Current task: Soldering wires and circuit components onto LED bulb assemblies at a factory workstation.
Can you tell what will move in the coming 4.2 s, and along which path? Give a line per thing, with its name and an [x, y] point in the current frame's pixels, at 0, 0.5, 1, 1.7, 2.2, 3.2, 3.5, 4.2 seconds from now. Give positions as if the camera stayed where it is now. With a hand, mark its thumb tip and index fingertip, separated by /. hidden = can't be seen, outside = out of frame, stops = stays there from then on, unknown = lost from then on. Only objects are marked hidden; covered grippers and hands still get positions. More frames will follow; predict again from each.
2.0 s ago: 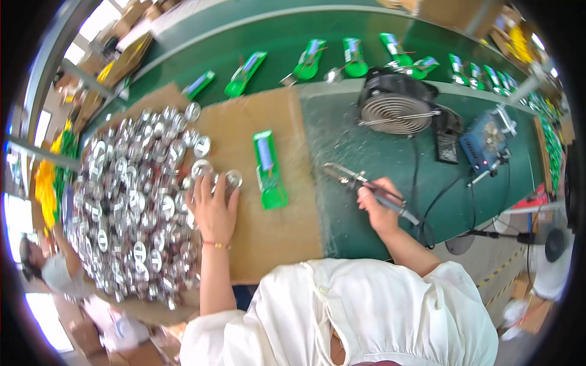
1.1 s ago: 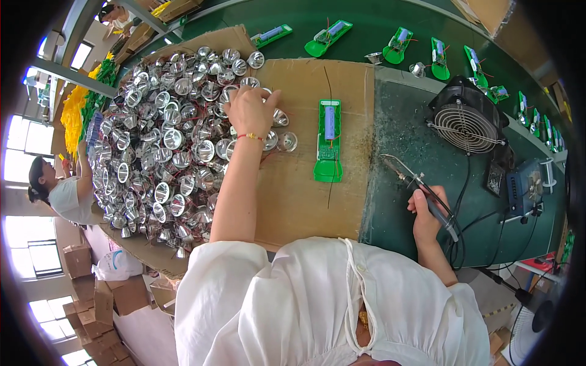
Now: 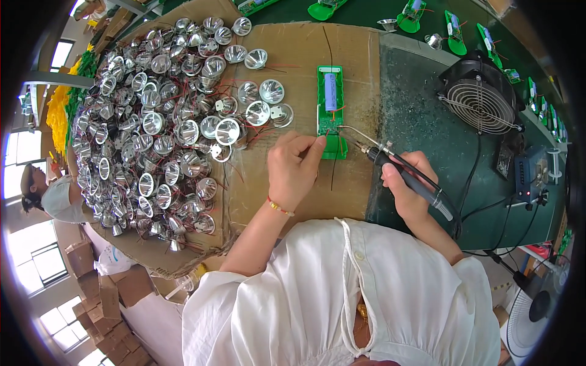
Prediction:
soldering iron with solder feeder: [405, 176] [408, 174] [410, 172] [399, 167] [417, 172] [435, 192] [436, 190] [439, 177]
green housing with battery: [328, 6] [328, 6] [328, 6] [328, 6] [328, 6] [328, 6] [376, 11] [347, 110]
silver LED reflector with wires: [305, 145] [317, 172] [318, 170] [320, 169] [318, 169] [416, 19] stops
left hand: [321, 140]/[317, 143] [324, 140]/[318, 141] [324, 139]/[320, 142] [322, 140]/[319, 144] [322, 136]/[317, 143] outside [333, 35]/[329, 40] [285, 64]/[282, 60]
right hand: [385, 166]/[393, 161] [389, 163]/[396, 158] [393, 160]/[399, 157] [381, 158]/[387, 156] [404, 163]/[409, 161] [417, 177]/[426, 176] [419, 178]/[426, 176] [427, 166]/[431, 165]

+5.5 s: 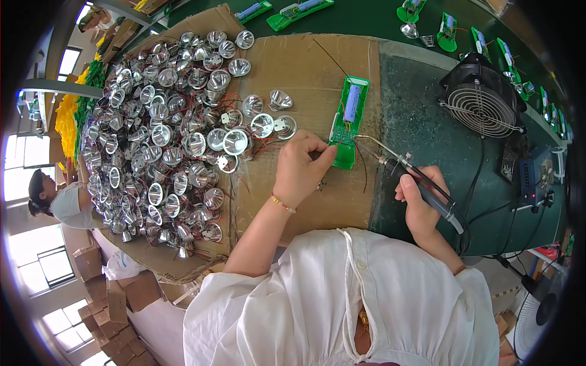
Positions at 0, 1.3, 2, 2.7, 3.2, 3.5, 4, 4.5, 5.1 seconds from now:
soldering iron with solder feeder: [425, 189] [417, 181] [444, 193] [432, 195] [435, 197] [436, 186] [441, 188] [417, 197] [411, 198]
green housing with battery: [348, 122] [348, 122] [353, 119] [396, 19] [415, 18] stops
green housing with battery: [299, 12] [299, 12] [299, 12] [299, 12] [335, 21] [348, 122] [347, 132] stops
silver LED reflector with wires: [320, 186] hidden hidden [385, 48] [396, 32] stops
left hand: [333, 148]/[326, 150] [332, 145]/[327, 149] [343, 139]/[319, 143] [390, 31]/[357, 24] [323, 41]/[311, 9] [356, 157]/[327, 108] [299, 90]/[299, 87] [334, 159]/[329, 158] [335, 160]/[328, 160]
right hand: [404, 175]/[410, 173] [397, 167]/[403, 166] [433, 181]/[437, 179] [419, 182]/[424, 182] [417, 184]/[424, 183] [423, 177]/[429, 177] [428, 177]/[432, 177] [394, 187]/[402, 182] [389, 186]/[399, 185]

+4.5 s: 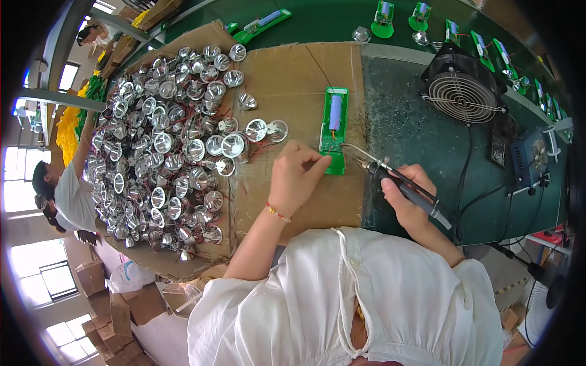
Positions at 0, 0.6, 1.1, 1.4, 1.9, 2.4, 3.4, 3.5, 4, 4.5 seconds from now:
soldering iron with solder feeder: [406, 188] [400, 188] [404, 188] [416, 189] [420, 190] [417, 190] [408, 182] [410, 181] [425, 178] [421, 188]
green housing with battery: [333, 130] [333, 130] [333, 130] [333, 130] [333, 130] [333, 130] [333, 130] [333, 130] [350, 77] [377, 22]
green housing with battery: [262, 26] [262, 26] [262, 26] [262, 26] [262, 26] [262, 26] [262, 26] [262, 26] [262, 26] [297, 25]
silver LED reflector with wires: [271, 108] [271, 108] [271, 108] [271, 108] [271, 108] [304, 181] [315, 185] [314, 184] [334, 128] [351, 34]
left hand: [324, 159]/[319, 159] [326, 160]/[319, 161] [328, 160]/[320, 162] [328, 159]/[320, 162] [298, 158]/[298, 150] [308, 164]/[307, 158] [323, 155]/[318, 158] [322, 155]/[317, 158] [333, 102]/[331, 107] [285, 46]/[285, 26]
right hand: [382, 180]/[390, 175] [378, 179]/[387, 178] [382, 178]/[390, 176] [397, 177]/[403, 174] [400, 176]/[406, 174] [395, 178]/[401, 175] [385, 169]/[390, 168] [388, 168]/[393, 167] [411, 167]/[415, 167] [402, 174]/[408, 173]

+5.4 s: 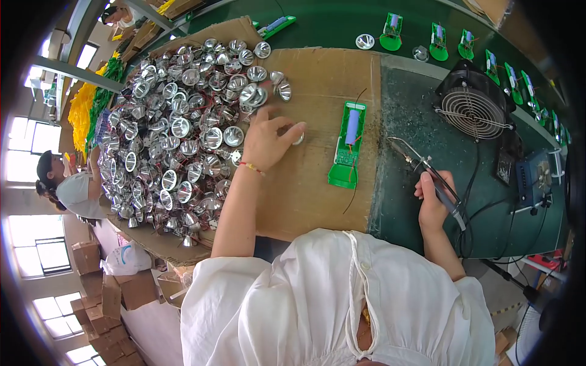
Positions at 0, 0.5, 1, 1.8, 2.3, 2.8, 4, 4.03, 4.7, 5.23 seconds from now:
soldering iron with solder feeder: [438, 186] [438, 185] [434, 198] [411, 195] [417, 198] [418, 200] [421, 202] [421, 203] [432, 192] [435, 198]
green housing with battery: [277, 27] [277, 27] [277, 27] [277, 27] [277, 27] [277, 27] [277, 27] [277, 27] [277, 27] [330, 23]
silver LED reflector with wires: [297, 137] [301, 164] hidden hidden hidden hidden hidden hidden [359, 65] [359, 44]
left hand: [302, 129]/[291, 124] [297, 155]/[282, 147] [317, 167]/[318, 162] [334, 165]/[329, 168] [334, 165]/[329, 169] [334, 164]/[329, 168] [339, 169]/[334, 170] [338, 169]/[333, 170] [349, 47]/[337, 39] [326, 49]/[316, 25]
right hand: [425, 172]/[427, 173] [426, 170]/[428, 171] [417, 184]/[422, 181] [392, 186]/[398, 184] [397, 185]/[402, 184] [400, 187]/[404, 187] [403, 191]/[409, 187] [404, 190]/[410, 187] [421, 181]/[426, 181] [422, 185]/[427, 185]

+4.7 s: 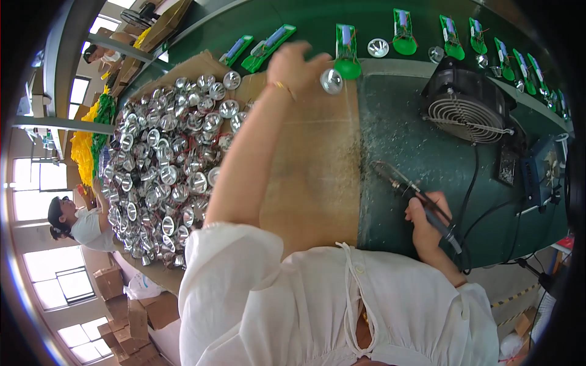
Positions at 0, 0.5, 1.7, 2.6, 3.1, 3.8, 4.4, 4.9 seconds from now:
soldering iron with solder feeder: [425, 209] [429, 216] [396, 227] [391, 223] [396, 224] [404, 227] [401, 222] [402, 220]
green housing with battery: [268, 48] [290, 43] [323, 166] stops
silver LED reflector with wires: [331, 81] [325, 65] stops
silver LED reflector with wires: [262, 122] [262, 122] hidden hidden hidden [300, 226] [299, 229] [290, 220]
left hand: [320, 59]/[308, 53] [296, 68]/[281, 42] [305, 192]/[303, 191] [312, 190]/[308, 192] [311, 190]/[307, 192] [299, 193]/[301, 186] [312, 189]/[310, 188] [297, 199]/[299, 187]
right hand: [412, 199]/[418, 197] [414, 202]/[419, 201] [375, 219]/[385, 210] [367, 212]/[378, 209] [373, 212]/[382, 209] [383, 214]/[391, 209] [376, 211]/[385, 206] [377, 210]/[385, 205]

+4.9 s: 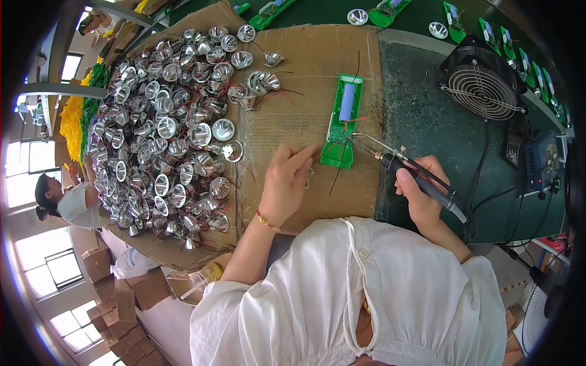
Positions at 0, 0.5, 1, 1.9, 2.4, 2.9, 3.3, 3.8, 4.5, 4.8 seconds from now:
soldering iron with solder feeder: [424, 182] [423, 183] [422, 184] [414, 178] [432, 184] [445, 176] [438, 184] [443, 174] [447, 178] [424, 195]
green housing with battery: [343, 121] [343, 121] [343, 121] [343, 121] [343, 121] [356, 76] [369, 6] stops
green housing with battery: [271, 12] [271, 12] [271, 12] [271, 12] [271, 12] [271, 12] outside [347, 107] [347, 129] [347, 129]
silver LED reflector with wires: [308, 176] [303, 175] [316, 183] [324, 180] [325, 180] [343, 129] [350, 19] stops
silver LED reflector with wires: [270, 81] [270, 81] [270, 81] [270, 81] [270, 81] [270, 81] [270, 81] [270, 81] [318, 163] [323, 177]
left hand: [311, 157]/[314, 144] [298, 174]/[288, 148] [324, 149]/[324, 144] [331, 140]/[324, 144] [330, 140]/[323, 143] [339, 97]/[334, 101] [301, 7]/outside [347, 129]/[325, 95] [311, 136]/[309, 134] [328, 156]/[325, 157]

